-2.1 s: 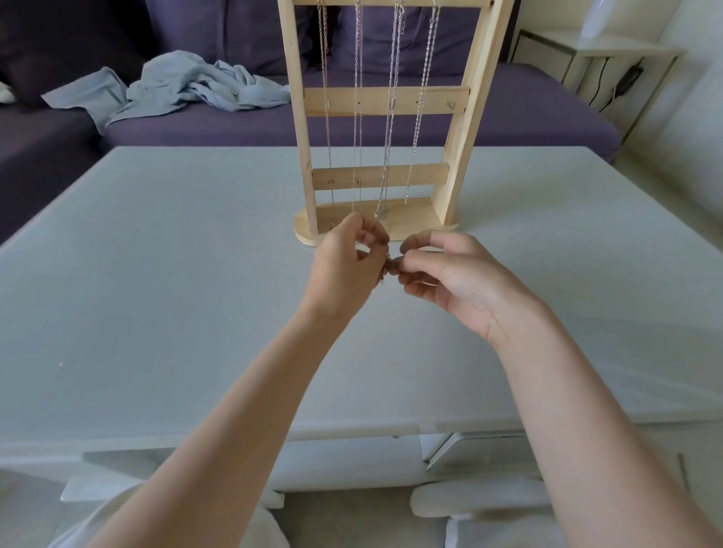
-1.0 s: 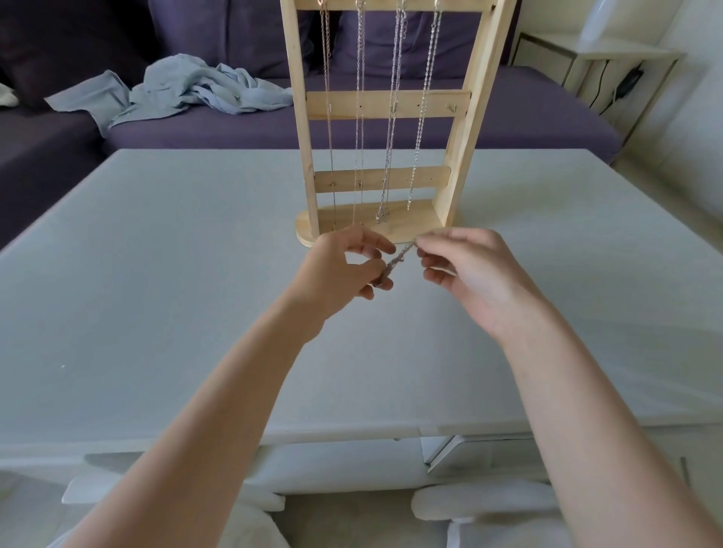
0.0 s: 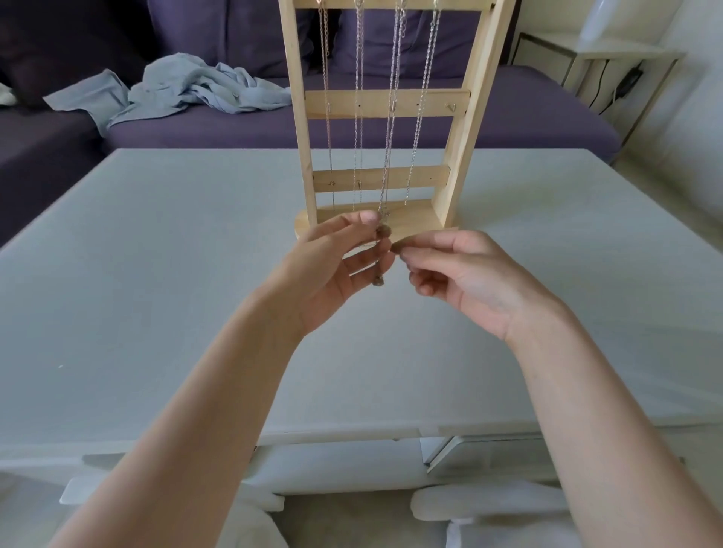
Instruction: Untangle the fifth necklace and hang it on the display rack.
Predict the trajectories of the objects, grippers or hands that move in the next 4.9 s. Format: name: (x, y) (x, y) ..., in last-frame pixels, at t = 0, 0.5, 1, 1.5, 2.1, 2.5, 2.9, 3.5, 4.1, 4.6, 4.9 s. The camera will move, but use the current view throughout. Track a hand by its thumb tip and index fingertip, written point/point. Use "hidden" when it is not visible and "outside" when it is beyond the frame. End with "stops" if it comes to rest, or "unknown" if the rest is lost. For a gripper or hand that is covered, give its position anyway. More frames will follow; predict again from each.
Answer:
tangled silver necklace: (382, 251) (391, 255) (388, 249) (394, 253) (390, 250) (382, 253) (384, 275) (381, 268) (396, 277) (392, 273) (393, 267)
left hand: (382, 223)/(385, 217) (393, 220)/(397, 197) (392, 230)/(395, 182) (387, 243)/(399, 217) (388, 233)/(388, 229) (371, 226)/(371, 223) (384, 260)/(391, 260) (372, 251)/(369, 237) (384, 259)/(389, 245) (383, 246)/(392, 254) (389, 244)/(390, 250)
right hand: (397, 256)/(391, 253) (391, 254)/(385, 255) (389, 249)/(379, 253) (403, 244)/(398, 243) (390, 254)/(387, 257) (377, 265)/(376, 267) (388, 269)/(386, 277) (395, 258)/(398, 273) (398, 258)/(398, 266) (395, 260)/(405, 249) (395, 260)/(407, 242)

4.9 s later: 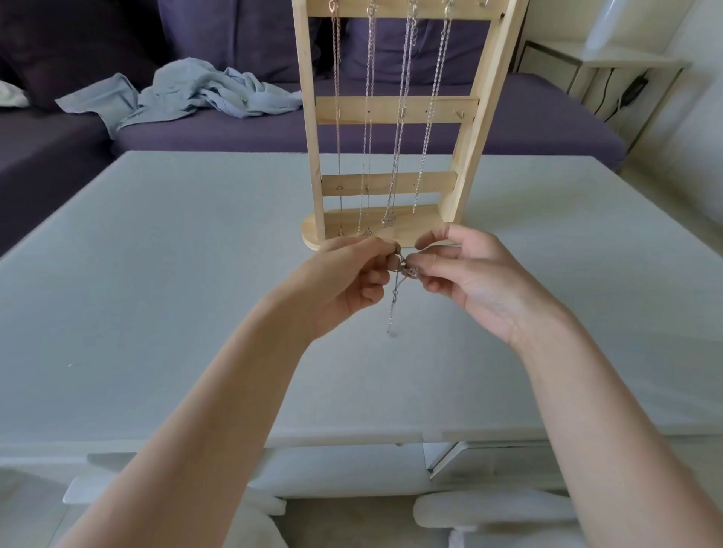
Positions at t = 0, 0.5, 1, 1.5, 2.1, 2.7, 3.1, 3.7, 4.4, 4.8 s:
tangled silver necklace: (401, 271) (403, 281) (401, 286) (405, 276) (392, 265) (383, 259) (383, 255) (390, 235) (395, 260) (406, 280)
left hand: (397, 249)/(399, 254) (411, 268)/(412, 275) (399, 267)/(403, 268) (396, 268)/(408, 267) (393, 242)/(393, 246) (391, 244)/(391, 244) (373, 235)/(380, 238) (374, 220)/(374, 224) (391, 237)/(393, 248) (408, 276)/(415, 285)
right hand: (403, 264)/(415, 247) (408, 260)/(423, 245) (408, 281)/(402, 267) (422, 260)/(417, 264) (403, 258)/(404, 260) (378, 269)/(382, 266) (388, 259)/(377, 261) (418, 234)/(414, 231) (421, 238)/(422, 234) (408, 244)/(416, 240)

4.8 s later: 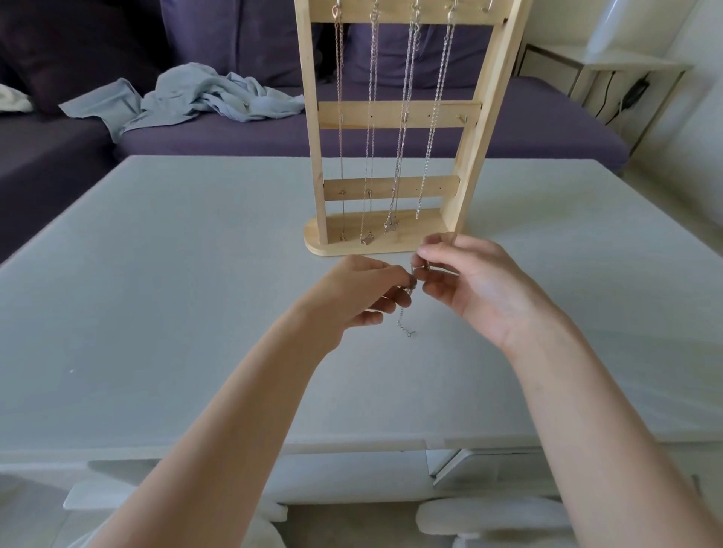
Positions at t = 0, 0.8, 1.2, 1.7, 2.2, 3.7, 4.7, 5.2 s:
tangled silver necklace: (410, 285) (400, 274) (400, 282) (407, 283) (410, 286) (416, 298) (412, 288) (422, 286)
left hand: (411, 281)/(419, 290) (395, 252)/(398, 263) (395, 263)/(396, 276) (400, 259)/(402, 269) (403, 274)/(404, 279) (420, 280)/(418, 284) (414, 273)/(409, 259) (408, 279)/(421, 276)
right hand: (412, 249)/(420, 245) (402, 274)/(405, 271) (403, 281)/(404, 284) (406, 279)/(405, 281) (412, 275)/(415, 284) (420, 270)/(427, 279) (417, 267)/(425, 245) (423, 267)/(427, 251)

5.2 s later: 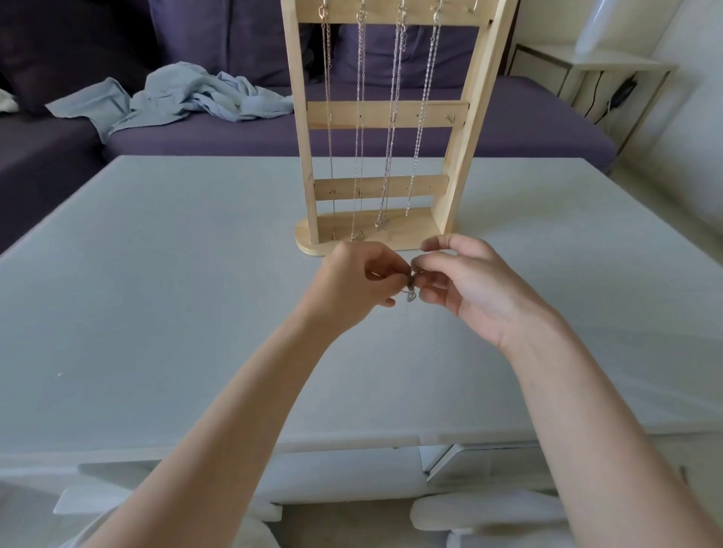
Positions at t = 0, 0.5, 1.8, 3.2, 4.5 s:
tangled silver necklace: (411, 285) (407, 286) (403, 261) (406, 297) (404, 280)
left hand: (398, 278)/(410, 275) (397, 273)/(405, 280) (391, 247)/(389, 255) (403, 287)/(398, 267) (399, 283)/(401, 291)
right hand: (412, 266)/(416, 249) (409, 259)/(419, 243) (415, 256)/(414, 245) (396, 269)/(404, 279) (408, 264)/(416, 263)

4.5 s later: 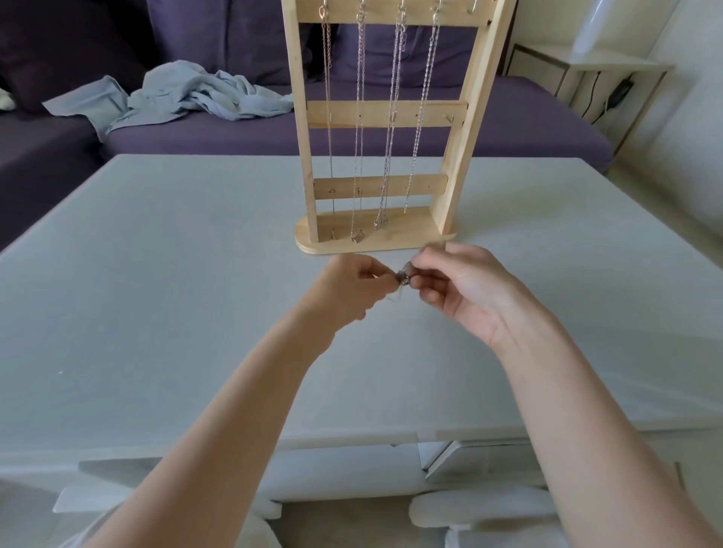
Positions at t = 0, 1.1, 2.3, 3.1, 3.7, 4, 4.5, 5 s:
tangled silver necklace: (403, 279) (402, 274) (408, 264) (392, 258) (402, 273) (402, 283) (401, 282) (395, 268)
left hand: (398, 282)/(400, 290) (393, 263)/(400, 280) (393, 252)/(390, 258) (392, 263)/(388, 250) (397, 255)/(390, 247) (395, 255)/(397, 260) (401, 266)/(396, 254) (381, 246)/(375, 245)
right hand: (407, 263)/(416, 262) (414, 264)/(409, 279) (420, 257)/(426, 247) (398, 272)/(396, 275) (408, 252)/(413, 257) (401, 267)/(405, 267) (398, 264)/(401, 264) (410, 259)/(416, 263)

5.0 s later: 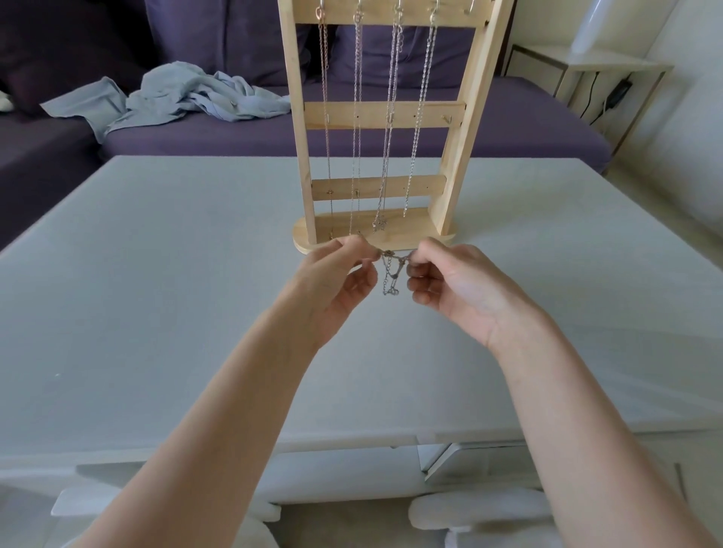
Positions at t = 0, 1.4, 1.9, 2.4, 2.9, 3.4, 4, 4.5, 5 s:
tangled silver necklace: (392, 269) (399, 273) (387, 270) (400, 272) (399, 267) (401, 275) (410, 280) (411, 285) (400, 284)
left hand: (378, 247)/(372, 246) (402, 270)/(402, 256) (378, 262)/(387, 260) (397, 264)/(396, 266) (395, 261)/(399, 264) (381, 250)/(383, 255) (400, 271)/(415, 280) (410, 267)/(407, 276) (393, 260)/(394, 272)
right hand: (408, 261)/(413, 265) (406, 261)/(411, 256) (399, 268)/(389, 261) (397, 255)/(397, 266) (402, 264)/(399, 268) (410, 261)/(416, 270) (415, 254)/(418, 264) (417, 256)/(426, 260) (397, 267)/(402, 273)

